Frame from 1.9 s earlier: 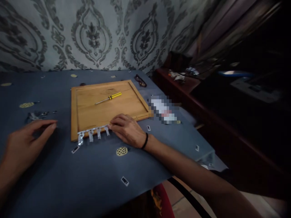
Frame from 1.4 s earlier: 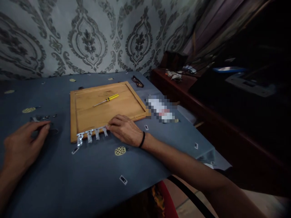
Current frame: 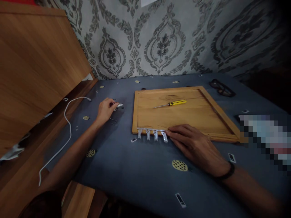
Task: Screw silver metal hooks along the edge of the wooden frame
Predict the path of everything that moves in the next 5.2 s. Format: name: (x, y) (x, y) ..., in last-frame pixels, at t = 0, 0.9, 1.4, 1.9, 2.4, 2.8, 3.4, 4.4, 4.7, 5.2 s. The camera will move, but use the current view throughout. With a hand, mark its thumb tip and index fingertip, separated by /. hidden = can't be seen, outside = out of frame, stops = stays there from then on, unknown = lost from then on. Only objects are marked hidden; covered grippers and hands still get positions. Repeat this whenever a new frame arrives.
small metal screw: hidden hidden hidden (113, 111) (119, 111) (118, 119) (132, 129) (166, 132) stops
left hand: (117, 103)/(116, 106) (122, 109)/(123, 110) (124, 108)/(122, 103) (113, 112)/(111, 114) (122, 114)/(118, 116) (120, 120)/(116, 121) (133, 131)/(131, 130) (169, 131)/(167, 133) (169, 133)/(167, 135) (170, 133)/(170, 136)

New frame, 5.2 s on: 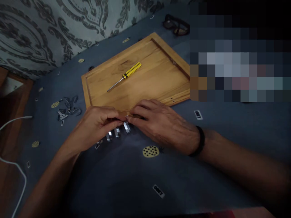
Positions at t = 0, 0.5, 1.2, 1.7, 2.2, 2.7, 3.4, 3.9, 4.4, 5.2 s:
yellow and black screwdriver: (125, 76) (125, 76) (125, 76) (125, 76) (125, 76) (125, 76) (125, 76) (125, 80) (129, 79) (134, 100)
left hand: (126, 121)/(129, 124) (126, 121)/(127, 124) (127, 122)/(128, 123) (129, 130)/(120, 118) (132, 133)/(121, 121) (130, 132)/(122, 124) (129, 132)/(123, 125) (131, 133)/(124, 123) stops
right hand: (134, 122)/(128, 120) (134, 123)/(127, 120) (134, 123)/(128, 120) (133, 122)/(128, 120) (133, 123)/(127, 121) (133, 125)/(128, 123) (150, 95)/(141, 89) (130, 84)/(118, 77) (116, 82)/(124, 86) (122, 97)/(120, 98)

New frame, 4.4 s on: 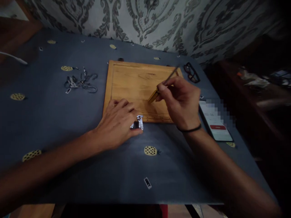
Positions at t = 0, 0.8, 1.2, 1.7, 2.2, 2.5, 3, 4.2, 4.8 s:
yellow and black screwdriver: (161, 88) (161, 105) (167, 113) (177, 100) (170, 100) (172, 94) (169, 101) (168, 108) (167, 109)
right hand: (158, 85)/(159, 91) (166, 100)/(157, 99) (183, 93)/(157, 100) (167, 108)/(174, 85) (177, 98)/(175, 94) (170, 104)/(173, 87) (168, 102)/(184, 98) (175, 102)/(170, 94) (165, 107)/(168, 104)

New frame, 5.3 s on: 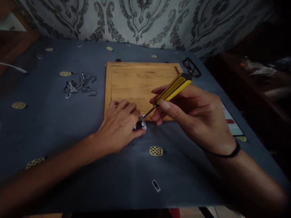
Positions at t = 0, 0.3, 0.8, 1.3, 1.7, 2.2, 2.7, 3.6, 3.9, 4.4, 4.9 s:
yellow and black screwdriver: (159, 102) (161, 104) (161, 107) (165, 104) (162, 106) (162, 106) (160, 108) (165, 107) stops
right hand: (155, 104)/(153, 96) (150, 106)/(160, 104) (158, 105)/(162, 101) (167, 99)/(170, 93) (159, 103)/(166, 98) (154, 107)/(160, 102) (148, 111)/(160, 109) (161, 102)/(166, 107) (154, 107)/(164, 107) (149, 107)/(169, 111) (154, 105)/(168, 109)

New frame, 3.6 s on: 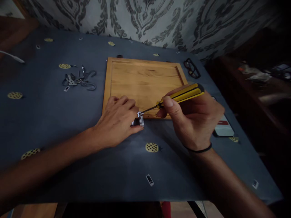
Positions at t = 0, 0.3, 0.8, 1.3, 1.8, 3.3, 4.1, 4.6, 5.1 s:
yellow and black screwdriver: (164, 103) (163, 104) (161, 104) (163, 103) (162, 103) (167, 104) (181, 103) (176, 104) (177, 104)
small metal screw: (140, 114) (140, 114) (140, 114) (140, 114) (140, 114) (140, 114) (152, 113) stops
right hand: (160, 98)/(165, 104) (153, 103)/(163, 104) (148, 103)/(167, 107) (153, 101)/(166, 105) (152, 105)/(159, 103) (162, 99)/(164, 104) (180, 95)/(179, 104) (168, 103)/(175, 106) (168, 101)/(177, 105)

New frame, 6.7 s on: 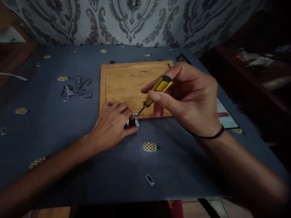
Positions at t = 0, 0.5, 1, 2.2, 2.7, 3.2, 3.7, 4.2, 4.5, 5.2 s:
yellow and black screwdriver: (149, 101) (169, 96) (170, 97) (163, 100) (167, 101) (175, 98) (168, 100) (167, 102) (168, 101) (175, 98)
small metal screw: (136, 116) (151, 114) (156, 114) (154, 115) (158, 115) (162, 115) (158, 116) stops
right hand: (144, 98)/(160, 94) (176, 78)/(187, 88) (173, 85)/(179, 92) (157, 98)/(166, 95) (160, 97)/(174, 98) (182, 85)/(184, 95) (167, 94)/(174, 98) (165, 102)/(171, 99) (177, 88)/(158, 89) (178, 80)/(187, 91)

